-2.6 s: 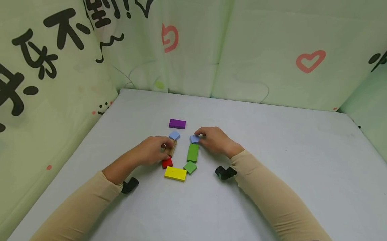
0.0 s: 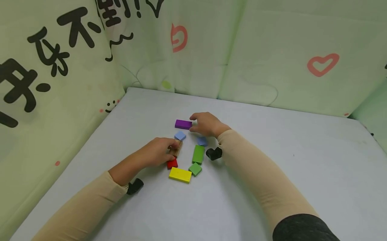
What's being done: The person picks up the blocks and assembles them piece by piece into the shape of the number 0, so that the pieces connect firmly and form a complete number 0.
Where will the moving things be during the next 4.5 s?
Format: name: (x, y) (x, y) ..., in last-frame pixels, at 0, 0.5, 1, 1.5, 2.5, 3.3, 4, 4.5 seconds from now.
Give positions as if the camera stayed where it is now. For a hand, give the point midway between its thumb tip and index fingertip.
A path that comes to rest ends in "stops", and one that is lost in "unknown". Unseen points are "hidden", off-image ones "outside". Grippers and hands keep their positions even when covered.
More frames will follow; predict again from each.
purple rectangular block: (183, 125) (183, 125) (183, 125) (186, 125) (193, 126) (193, 130) (192, 131) (191, 133)

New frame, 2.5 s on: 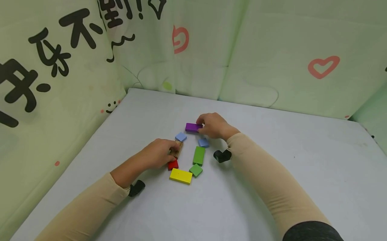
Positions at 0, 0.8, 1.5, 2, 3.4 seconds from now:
purple rectangular block: (193, 128) (194, 132) (192, 133) stops
right hand: (203, 127) (201, 129) (197, 132) stops

